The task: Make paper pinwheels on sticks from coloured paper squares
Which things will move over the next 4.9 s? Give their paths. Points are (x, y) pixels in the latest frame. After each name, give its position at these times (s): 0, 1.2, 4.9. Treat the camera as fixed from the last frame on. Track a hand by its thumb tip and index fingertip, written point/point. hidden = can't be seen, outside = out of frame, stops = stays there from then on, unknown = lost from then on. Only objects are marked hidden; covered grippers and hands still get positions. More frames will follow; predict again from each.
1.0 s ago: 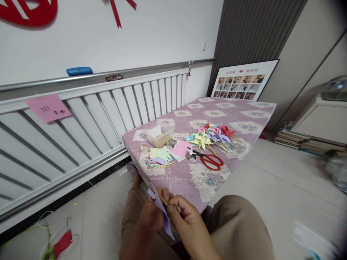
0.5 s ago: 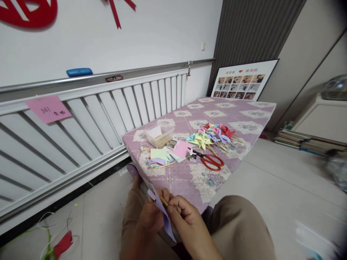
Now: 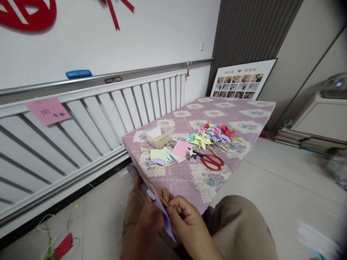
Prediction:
purple paper pinwheel on a stick: (163, 210) (164, 208) (220, 144)
right hand: (166, 204)/(172, 216) (171, 205)/(172, 216) (229, 151)/(226, 153)

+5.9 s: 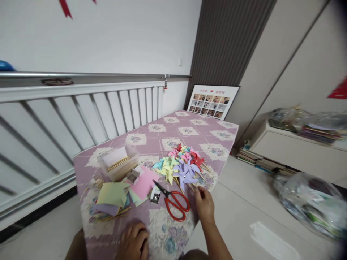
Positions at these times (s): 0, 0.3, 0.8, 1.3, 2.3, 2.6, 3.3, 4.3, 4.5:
light green paper square with slits: (112, 194) (112, 194) (112, 194) (114, 191) (111, 190) (105, 191) (114, 237) outside outside
left hand: (142, 243)/(149, 239) (141, 243)/(148, 239) (137, 242)/(144, 236) (103, 201)/(110, 193) (98, 195)/(104, 194) (88, 191)/(94, 190) (85, 251)/(88, 247) outside outside
right hand: (196, 189)/(196, 188) (170, 224)/(169, 218) (149, 239)/(146, 226) (145, 238)/(146, 226) stops

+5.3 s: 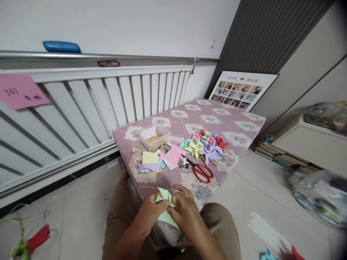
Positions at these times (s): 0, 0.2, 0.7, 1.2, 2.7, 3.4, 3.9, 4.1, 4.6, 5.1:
light green paper square with slits: (167, 207) (167, 206) (170, 210) (172, 213) (176, 210) (174, 205) (176, 207) (176, 208) (176, 209) (173, 203)
left hand: (169, 201)/(170, 200) (168, 201)/(168, 200) (170, 202)/(168, 201) (168, 198)/(165, 190) (173, 195)/(172, 200) (175, 200)/(175, 198) (175, 202)/(174, 200) (175, 203)/(174, 201) (174, 203)/(173, 202) (172, 196)/(172, 196)
right hand: (172, 206)/(173, 205) (172, 204)/(175, 207) (173, 196)/(180, 200) (175, 194)/(180, 196) (176, 198)/(175, 201) (177, 193)/(175, 196) (180, 191)/(180, 193) (180, 192)/(181, 195) (179, 192)/(180, 195) (178, 192)/(178, 196)

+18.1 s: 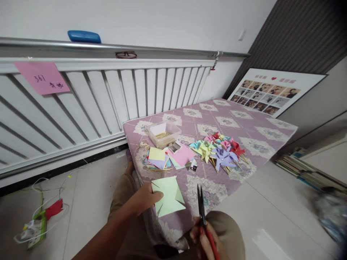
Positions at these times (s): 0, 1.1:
red-handled scissors: (204, 225) (193, 209)
left hand: (162, 195)/(163, 199) (171, 206)/(176, 203)
right hand: (200, 229)/(196, 217) (181, 203)/(183, 199)

